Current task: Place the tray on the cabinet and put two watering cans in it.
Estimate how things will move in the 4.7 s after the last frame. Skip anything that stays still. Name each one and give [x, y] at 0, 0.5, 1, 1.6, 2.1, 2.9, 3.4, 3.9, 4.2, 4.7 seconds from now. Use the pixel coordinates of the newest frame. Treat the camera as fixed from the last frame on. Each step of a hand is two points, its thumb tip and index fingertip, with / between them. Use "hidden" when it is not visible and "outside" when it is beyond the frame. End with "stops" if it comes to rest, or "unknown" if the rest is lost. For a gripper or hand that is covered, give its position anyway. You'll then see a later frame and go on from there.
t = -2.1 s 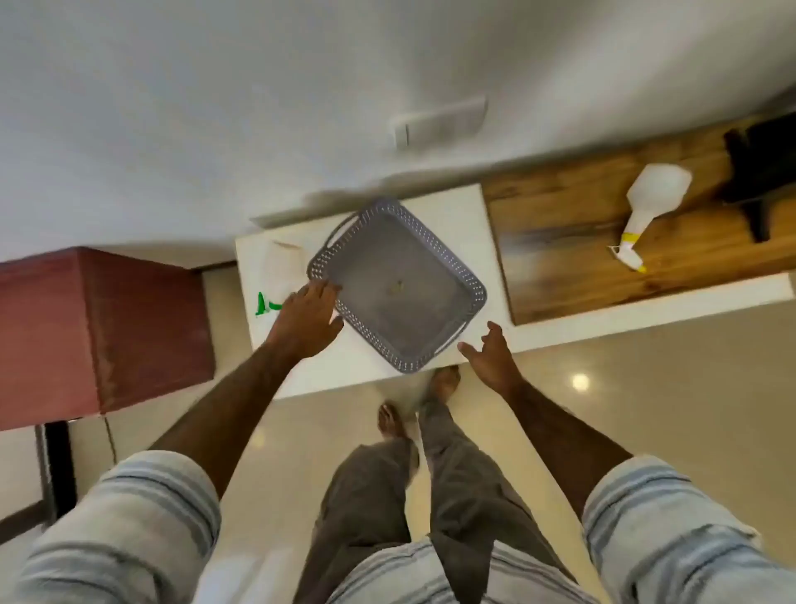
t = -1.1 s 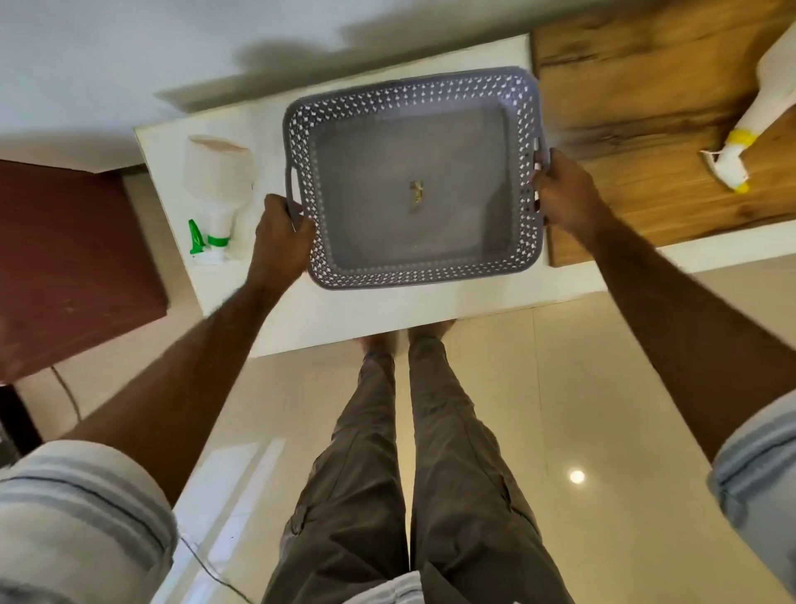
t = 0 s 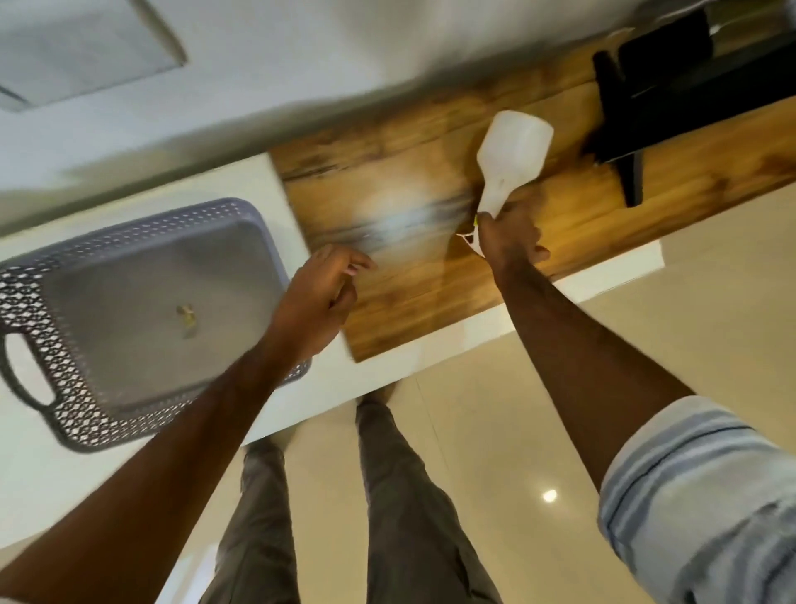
white spray bottle with yellow nozzle: [507, 168] [332, 265] [94, 296] [28, 305] [36, 302] stops
white spray bottle with green collar: [1, 498] [1, 498] [1, 498] [1, 498] outside outside [59, 332] [46, 319] [65, 311] outside
left hand: [347, 283]/[371, 267] [313, 236]/[289, 194] outside/[74, 294] outside outside outside outside [35, 388]/outside [43, 402]/outside outside
right hand: [481, 214]/[507, 212] [376, 333]/[376, 317] [52, 325]/[65, 277] [21, 335]/[9, 300] [47, 372]/[26, 331] outside [125, 328]/[101, 288] [128, 319]/[92, 289] [141, 316]/[115, 256] outside

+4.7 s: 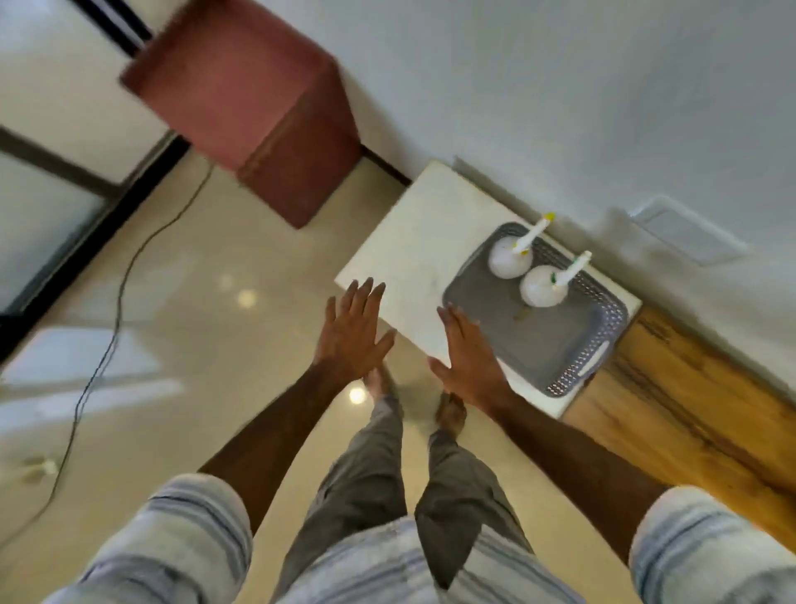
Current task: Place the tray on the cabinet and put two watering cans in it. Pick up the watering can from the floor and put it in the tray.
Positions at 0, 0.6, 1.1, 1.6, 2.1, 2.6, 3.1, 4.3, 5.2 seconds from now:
spray bottle with yellow collar and white nozzle: hidden [20, 473] [20, 473] [20, 473] [20, 473] [20, 473] outside outside [341, 455]
left hand: [395, 327]/[378, 284] [16, 530]/outside outside outside outside outside outside outside [267, 505]/[317, 419]
right hand: [427, 356]/[442, 307] [76, 482]/[37, 421] outside outside outside outside outside outside [276, 508]/[320, 487]

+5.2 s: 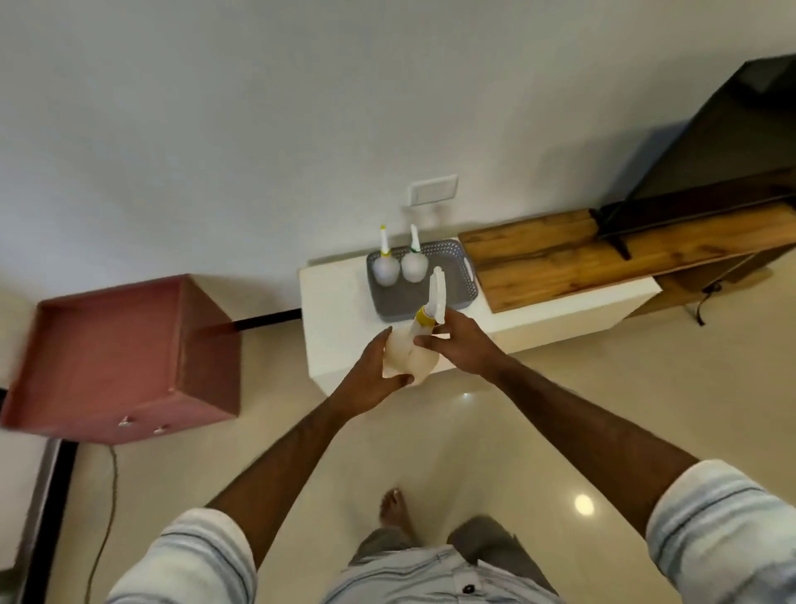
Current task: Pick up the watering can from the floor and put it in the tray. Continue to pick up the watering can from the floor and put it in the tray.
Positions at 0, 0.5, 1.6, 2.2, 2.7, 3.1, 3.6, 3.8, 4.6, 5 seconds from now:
spray bottle with yellow collar and white nozzle: [417, 339] [459, 249] [443, 254] stops
left hand: [414, 382]/[390, 331] [415, 276]/[405, 261] [406, 282]/[404, 274] [570, 354]/[596, 331] outside outside outside outside outside outside
right hand: [414, 339]/[419, 316] [462, 245]/[464, 234] [460, 263]/[466, 246] [598, 371]/[641, 363] outside outside outside outside outside outside

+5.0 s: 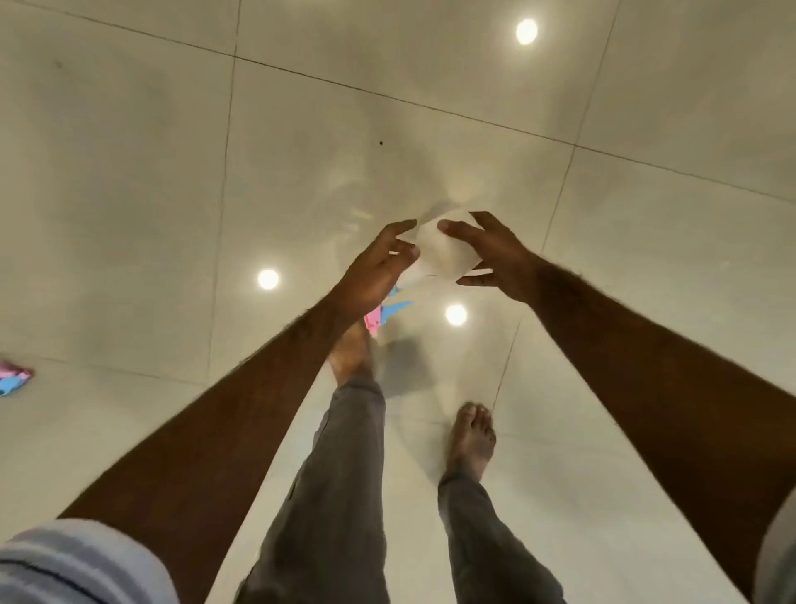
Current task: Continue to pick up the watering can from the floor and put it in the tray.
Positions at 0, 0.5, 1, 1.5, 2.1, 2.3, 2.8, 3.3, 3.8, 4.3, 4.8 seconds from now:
spray bottle with pink head and blue trigger: [429, 259] hidden hidden hidden outside outside outside outside outside outside outside

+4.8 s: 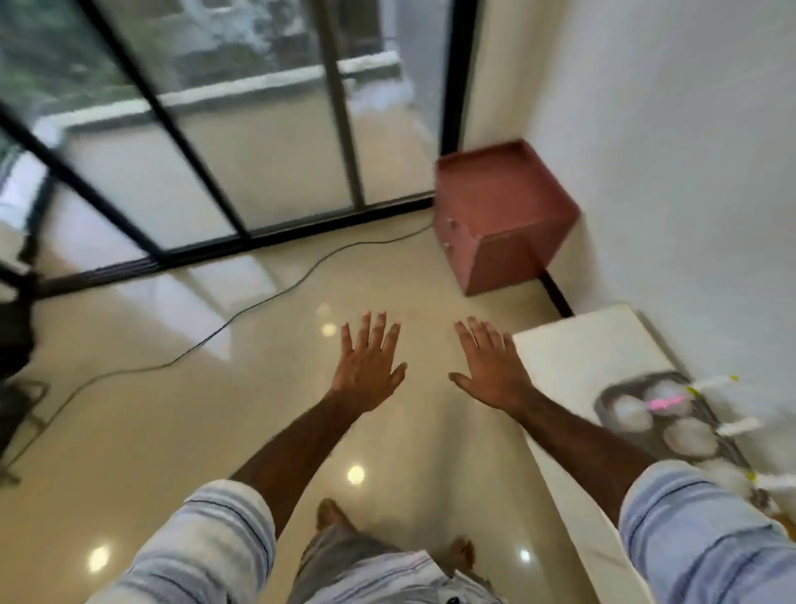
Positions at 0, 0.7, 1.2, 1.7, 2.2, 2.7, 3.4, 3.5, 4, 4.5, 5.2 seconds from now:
spray bottle with yellow trigger and blue nozzle: outside outside outside outside outside outside outside outside outside outside [506, 471]
left hand: [404, 362]/[392, 323] outside outside outside outside outside outside outside outside outside [449, 479]/[514, 460]
right hand: [448, 374]/[460, 321] outside outside outside outside outside outside outside outside outside [503, 457]/[524, 459]

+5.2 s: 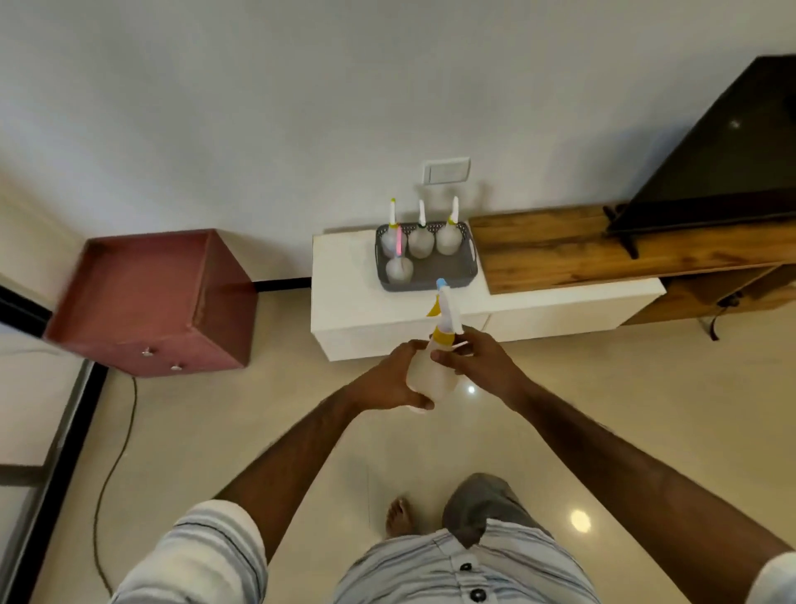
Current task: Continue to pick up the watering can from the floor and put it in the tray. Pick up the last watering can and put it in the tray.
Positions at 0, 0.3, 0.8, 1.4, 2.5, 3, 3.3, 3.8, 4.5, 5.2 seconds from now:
spray bottle with yellow trigger and blue nozzle: [437, 357] [425, 280] [432, 243] [426, 257] hidden hidden hidden hidden hidden hidden
left hand: [436, 408]/[428, 350] [408, 303]/[406, 271] [383, 260]/[379, 254] [383, 261]/[382, 249] [759, 528]/outside outside outside outside outside outside
right hand: [430, 353]/[433, 338] [429, 270]/[433, 257] [431, 240]/[436, 235] [428, 260]/[434, 248] [768, 583]/outside outside outside outside outside outside

